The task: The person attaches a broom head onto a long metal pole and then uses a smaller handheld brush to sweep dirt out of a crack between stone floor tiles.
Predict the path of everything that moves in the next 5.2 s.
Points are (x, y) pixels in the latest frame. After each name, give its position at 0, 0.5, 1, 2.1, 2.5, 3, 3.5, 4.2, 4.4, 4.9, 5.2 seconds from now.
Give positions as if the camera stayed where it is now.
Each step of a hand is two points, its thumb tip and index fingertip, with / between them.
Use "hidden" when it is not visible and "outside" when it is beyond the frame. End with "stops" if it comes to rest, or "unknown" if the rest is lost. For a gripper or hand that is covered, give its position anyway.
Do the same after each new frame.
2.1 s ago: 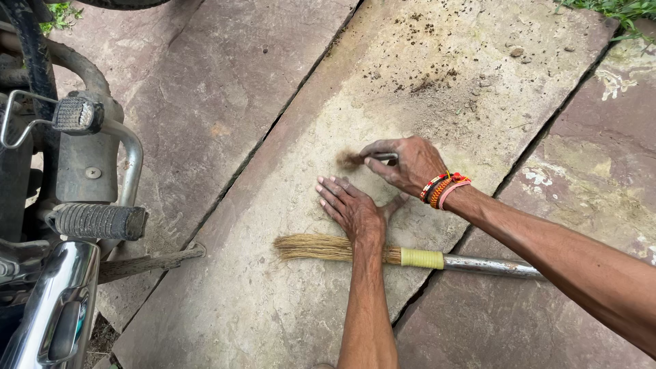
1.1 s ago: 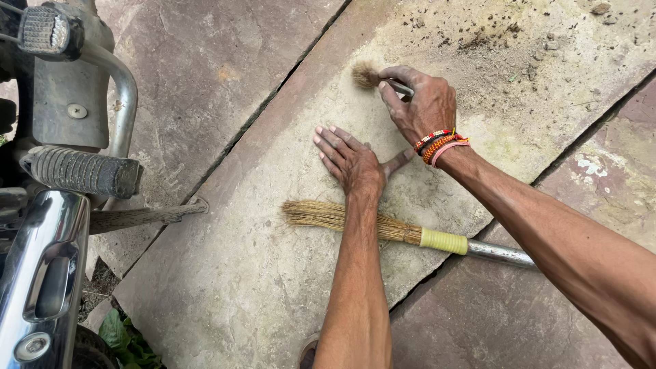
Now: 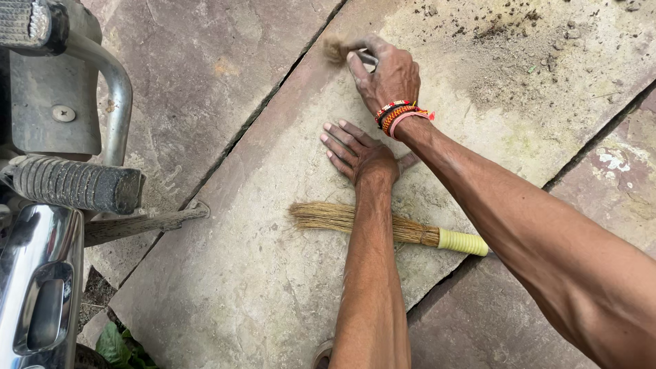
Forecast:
small hand brush: (359, 55) (348, 65) (374, 110) (438, 53) (460, 124) (523, 149) (622, 115) outside outside (624, 137) (615, 138)
left hand: (417, 158)/(337, 123) (428, 154)/(340, 122) (410, 149)/(335, 116) (431, 148)/(343, 116) (460, 165)/(400, 116) (504, 190)/(438, 133) (555, 194)/(504, 131) (556, 204)/(512, 136) stops
right hand: (344, 61)/(345, 52) (355, 50)/(353, 47) (391, 101)/(388, 93) (422, 60)/(423, 56) (468, 114)/(467, 106) (533, 146)/(531, 135) (624, 134)/(617, 124) outside outside (646, 127)/(648, 116) (640, 120)/(636, 110)

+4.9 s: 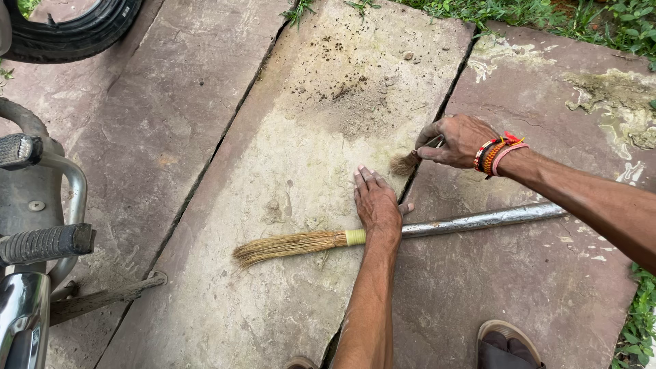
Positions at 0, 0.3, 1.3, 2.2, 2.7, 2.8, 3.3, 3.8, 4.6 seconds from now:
small hand brush: (420, 153) (415, 154) (389, 152) (390, 120) (370, 118) (373, 112) (372, 119) (370, 99) (341, 129)
left hand: (415, 208)/(371, 168) (416, 208)/(371, 169) (415, 212)/(371, 171) (416, 213)/(371, 174) (403, 175)/(372, 161) (401, 166)/(376, 157) (372, 148)/(354, 145) (392, 130)/(367, 121) (328, 175)/(317, 163)
right hand: (424, 144)/(427, 137) (418, 141)/(419, 136) (396, 143)/(398, 139) (379, 130)/(379, 122) (372, 118)/(374, 112) (369, 112)/(374, 104) (372, 116)/(374, 111) (367, 110)/(370, 104) (345, 134)/(343, 130)

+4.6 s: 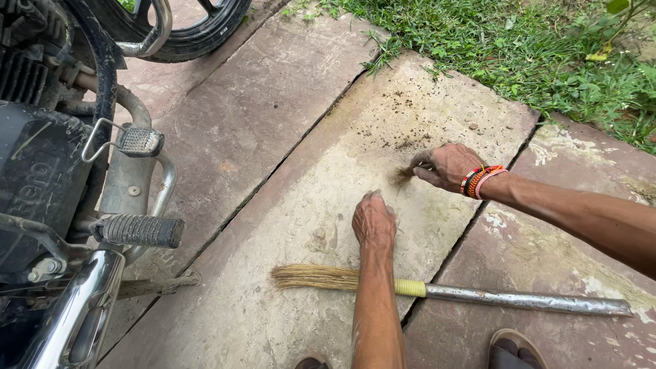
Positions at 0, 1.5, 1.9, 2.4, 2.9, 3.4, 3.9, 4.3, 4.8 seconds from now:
small hand brush: (417, 168) (394, 142) (388, 146) (373, 147) (361, 133) (313, 133) (294, 132) (301, 128) (322, 120)
left hand: (389, 207)/(379, 192) (394, 210)/(356, 177) (398, 212)/(353, 179) (397, 212)/(352, 180) (379, 199)/(341, 176) (366, 214)/(324, 183) (361, 212)/(323, 184) (366, 211)/(318, 183) (362, 212)/(317, 185)
right hand: (421, 174)/(418, 170) (395, 161)/(392, 156) (388, 158)/(387, 154) (378, 155)/(375, 151) (364, 151)/(363, 146) (317, 156)/(317, 151) (301, 152)/(302, 148) (316, 149)/(316, 143) (336, 140)/(334, 135)

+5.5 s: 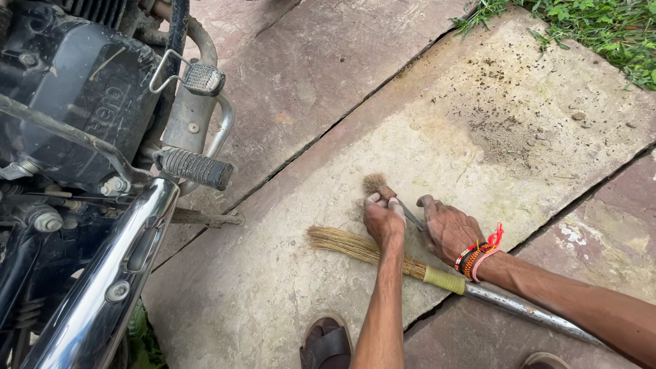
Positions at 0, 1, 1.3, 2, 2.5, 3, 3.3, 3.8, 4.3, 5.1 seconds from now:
straw broom with metal pole handle: (482, 294) (338, 230) (318, 225) (344, 233) (334, 211) (354, 217) (303, 269) (284, 289) (263, 304) (239, 306)
left hand: (394, 203)/(381, 198) (279, 204)/(280, 212) (284, 218)/(271, 229) (310, 215)/(314, 212) (283, 211)/(288, 213) (306, 226)/(306, 238) (262, 262)/(263, 272) (257, 274)/(240, 279) (243, 283)/(234, 276) (229, 303)/(224, 296)
right hand: (428, 232)/(424, 206) (328, 235)/(315, 204) (314, 235)/(305, 211) (328, 227)/(322, 203) (327, 221)/(322, 200) (358, 223)/(369, 210) (305, 277)/(291, 259) (294, 287)/(283, 268) (271, 300)/(260, 274) (253, 306)/(243, 280)

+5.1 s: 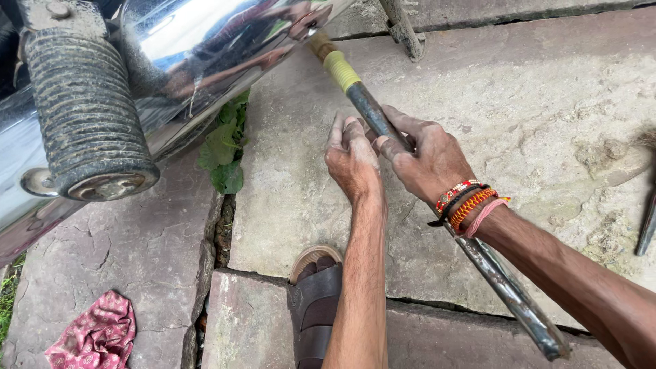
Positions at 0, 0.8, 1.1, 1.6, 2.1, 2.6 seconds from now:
straw broom with metal pole handle: (384, 128) (393, 149) (390, 158) (458, 165) (618, 127) (600, 68)
left hand: (353, 122)/(343, 114) (379, 117)/(365, 108) (378, 122)/(367, 114) (432, 128)/(409, 126) (595, 99)/(572, 116) (566, 54)/(539, 69)
right hand: (385, 146)/(388, 110) (396, 160)/(408, 119) (399, 172)/(410, 137) (463, 187)/(475, 180) (613, 159)/(652, 184) (603, 97)/(645, 80)

